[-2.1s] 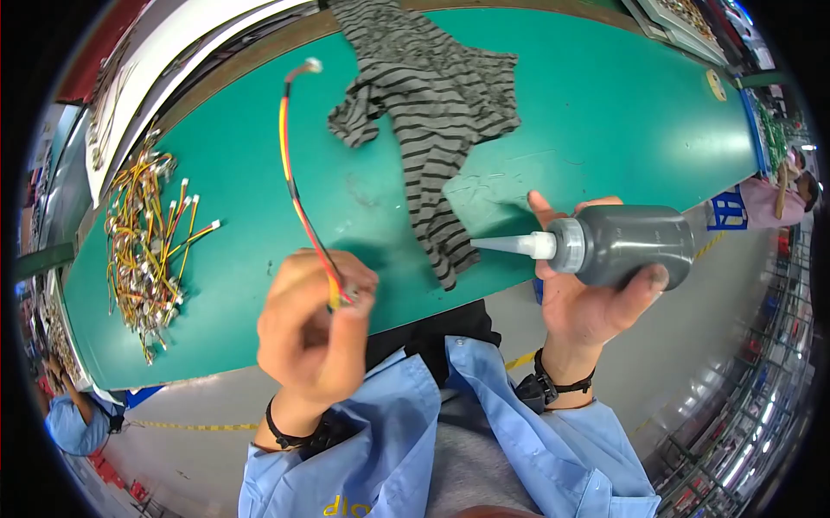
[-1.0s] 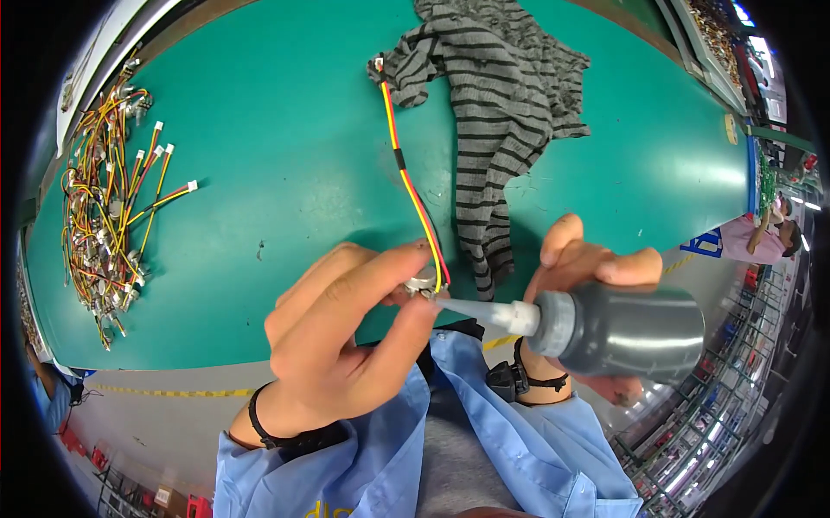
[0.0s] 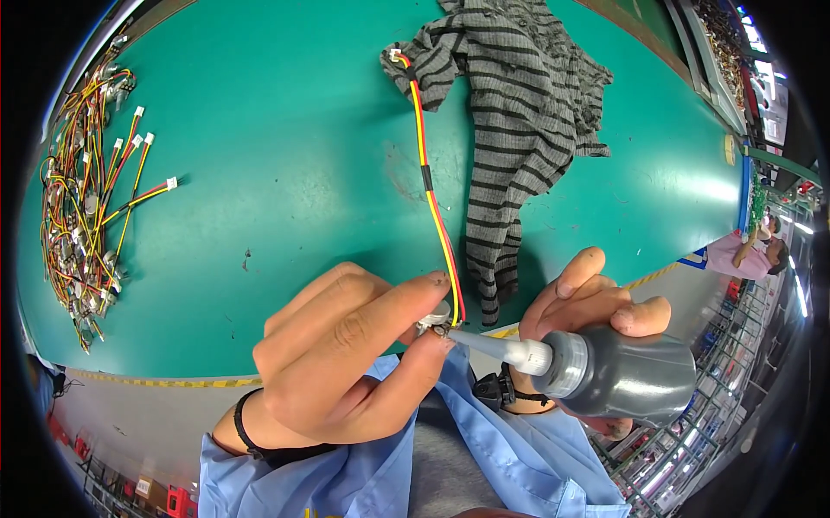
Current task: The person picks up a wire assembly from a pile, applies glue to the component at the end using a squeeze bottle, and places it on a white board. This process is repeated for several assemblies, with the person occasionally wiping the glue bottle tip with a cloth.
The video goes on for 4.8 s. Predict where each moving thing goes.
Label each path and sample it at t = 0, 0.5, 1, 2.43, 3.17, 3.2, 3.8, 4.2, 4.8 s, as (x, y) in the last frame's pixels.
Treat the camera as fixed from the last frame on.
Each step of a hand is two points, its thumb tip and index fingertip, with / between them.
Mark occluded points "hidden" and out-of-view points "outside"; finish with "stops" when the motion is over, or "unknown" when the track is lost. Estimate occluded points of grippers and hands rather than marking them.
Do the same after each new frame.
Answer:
dark glue squeeze bottle: (604, 372) (605, 372) (607, 370) (610, 370) (623, 339) (620, 342) (621, 354) (628, 324) (627, 291)
yellow-red-black wire assembly: (428, 189) (424, 190) (419, 191) (413, 192) (401, 189) (398, 187) (394, 179) (404, 203) hidden
left hand: (422, 337)/(428, 276) (427, 327)/(436, 280) (425, 328)/(432, 277) (424, 330)/(426, 283) (398, 334)/(394, 274) (393, 332)/(389, 271) (392, 320)/(393, 259) (361, 342)/(378, 296) unknown
right hand: (601, 446)/(628, 313) (595, 448)/(628, 313) (600, 450)/(627, 320) (608, 439)/(624, 319) (627, 432)/(636, 279) (626, 434)/(634, 280) (614, 453)/(641, 294) (647, 382)/(638, 258) (653, 334)/(614, 221)

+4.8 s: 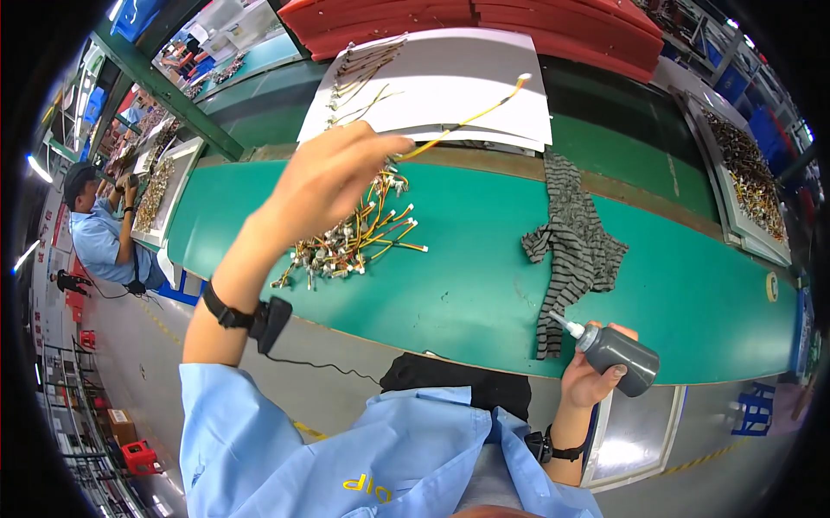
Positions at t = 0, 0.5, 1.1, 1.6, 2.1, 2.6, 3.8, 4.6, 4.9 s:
dark glue squeeze bottle: (616, 355) (623, 351) (624, 349) (624, 351) (653, 352) (650, 359) (649, 353) (601, 348) (601, 338)
yellow-red-black wire assembly: (459, 126) (427, 87) (360, 82) (355, 89) hidden hidden hidden hidden hidden
yellow-red-black wire assembly: hidden hidden hidden hidden hidden hidden (459, 270) (523, 334) (528, 322)
left hand: (371, 164)/(404, 144) (376, 91)/(380, 81) (337, 104)/(341, 96) (324, 99)/(327, 92) (346, 272)/(351, 261) (348, 273)/(345, 266) (437, 313)/(435, 304) (513, 348)/(521, 336) (518, 347)/(526, 337)
right hand: (626, 372)/(615, 323) (641, 364)/(621, 325) (641, 362)/(621, 321) (640, 366)/(622, 323) (679, 373)/(641, 335) (678, 382)/(643, 344) (679, 372)/(642, 339) (623, 381)/(589, 311) (624, 366)/(584, 303)

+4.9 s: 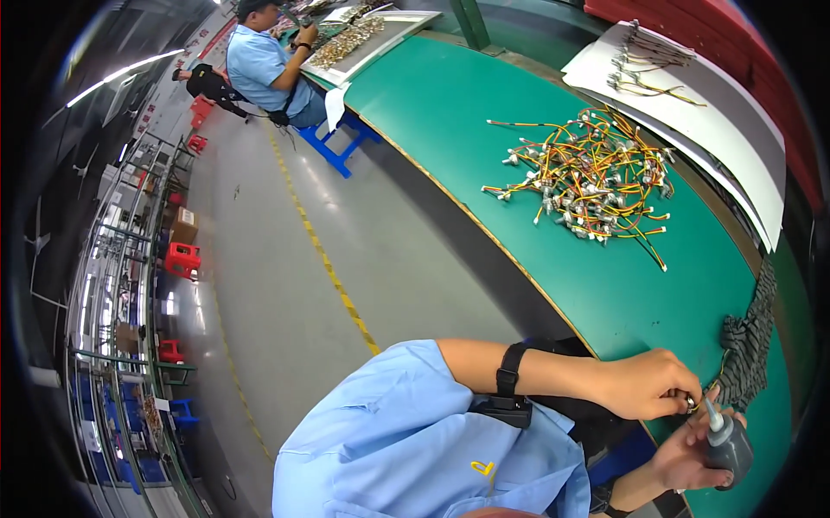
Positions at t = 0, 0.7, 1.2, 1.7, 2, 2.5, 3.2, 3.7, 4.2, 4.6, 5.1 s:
dark glue squeeze bottle: (726, 447) (707, 483) (703, 479) stops
yellow-red-black wire assembly: (700, 395) (720, 366) (716, 371) (718, 372) (718, 372) (717, 370) (716, 368) (711, 367) (708, 363) stops
left hand: (679, 412)/(689, 406) (686, 386)/(697, 376) (678, 392)/(697, 381) (676, 397)/(697, 382) (675, 396)/(696, 382) (675, 396)/(697, 383) (675, 395)/(695, 381) (668, 394)/(690, 381) (666, 393)/(686, 376) stops
right hand: (725, 482)/(732, 407) outside/(728, 460) outside/(722, 459) (678, 507)/(718, 457) (680, 506)/(717, 458) (681, 505)/(716, 459) (679, 505)/(714, 461) (681, 499)/(718, 458) (680, 496)/(717, 458) (676, 497)/(717, 457) (674, 502)/(716, 459)

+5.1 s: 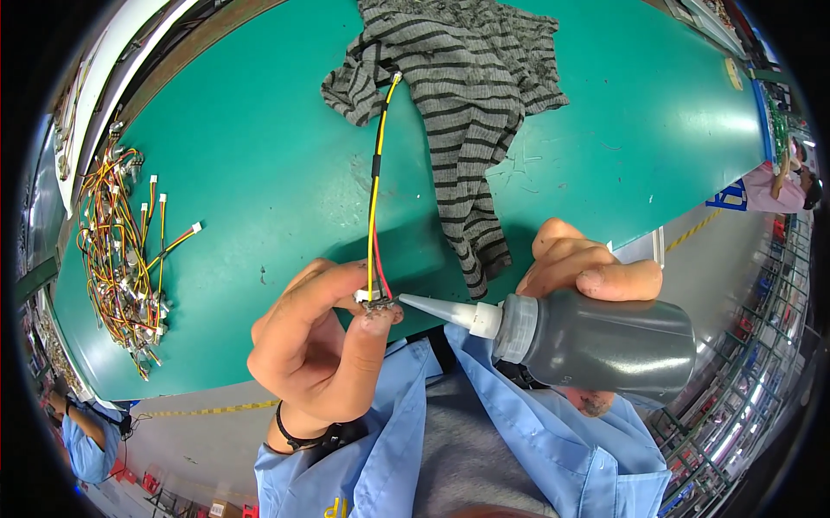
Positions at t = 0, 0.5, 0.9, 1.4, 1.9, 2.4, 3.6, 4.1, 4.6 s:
dark glue squeeze bottle: (590, 341) (597, 339) (612, 357) (591, 292) (634, 231) (644, 164) (697, 184) stops
yellow-red-black wire assembly: (375, 177) (372, 182) (374, 195) (487, 136) (523, 152) (510, 209) hidden hidden hidden
left hand: (372, 307)/(361, 263) (363, 314)/(356, 270) (405, 307)/(404, 278) (470, 280)/(476, 255) (504, 275)/(503, 247) (508, 292)/(504, 272) unknown
right hand: (573, 430)/(599, 286) (568, 426)/(608, 274) (553, 408)/(639, 297) (552, 340)/(573, 225) (628, 228)/(627, 181) (659, 162)/(630, 134) (727, 188)/(695, 173) stops

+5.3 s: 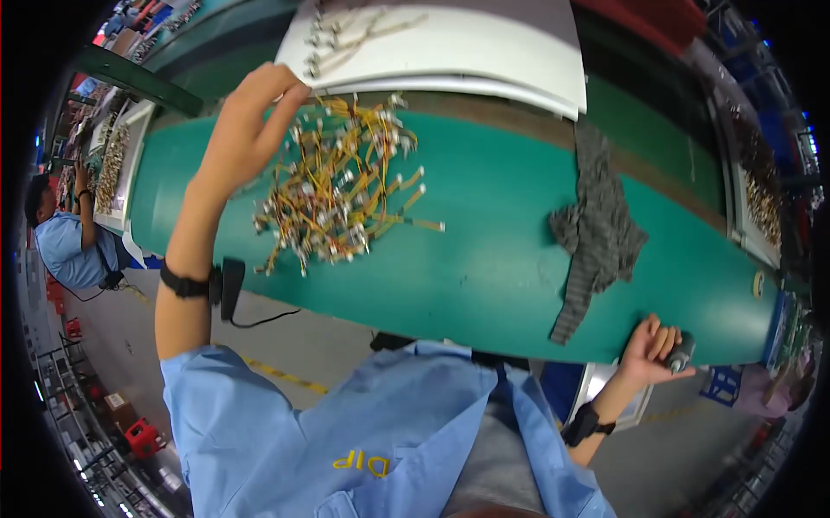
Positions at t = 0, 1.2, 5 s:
left hand: (302, 104)/(296, 100) (333, 242)/(327, 219) unknown
right hand: (698, 366)/(678, 340) (698, 359)/(679, 339) (682, 440)/(683, 410)

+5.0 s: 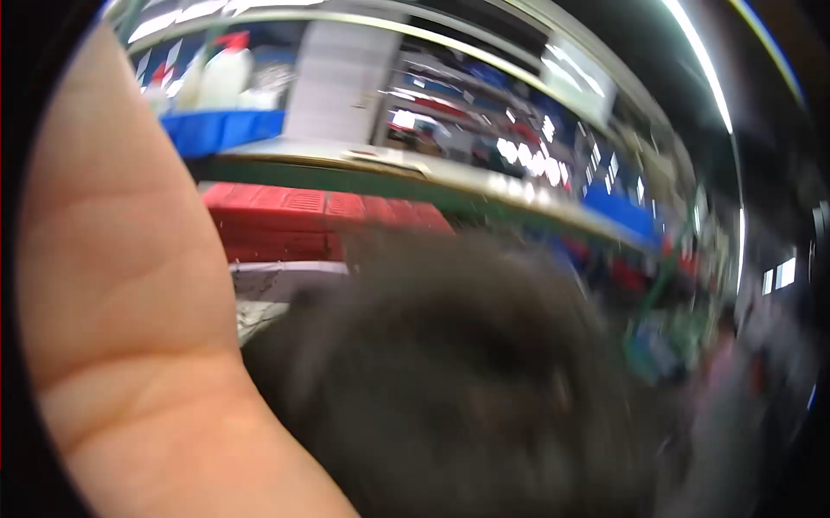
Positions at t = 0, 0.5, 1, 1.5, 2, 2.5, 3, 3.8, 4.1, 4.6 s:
dark glue squeeze bottle: hidden hidden (534, 449) (535, 446) (528, 445) (495, 447) (445, 452) (452, 451) (448, 454) (438, 457)
yellow-red-black wire assembly: hidden hidden (362, 438) (362, 438) (362, 438) (349, 441) (382, 441) (374, 430) (362, 434) (375, 445)
right hand: (613, 483)/(591, 473) (550, 389)/(523, 390) (555, 445)/(524, 439) (557, 445)/(530, 445) (548, 440)/(521, 439) (528, 441)/(484, 444) (480, 452)/(436, 445) (477, 459)/(444, 444) (474, 461)/(437, 445) (451, 464)/(430, 449)

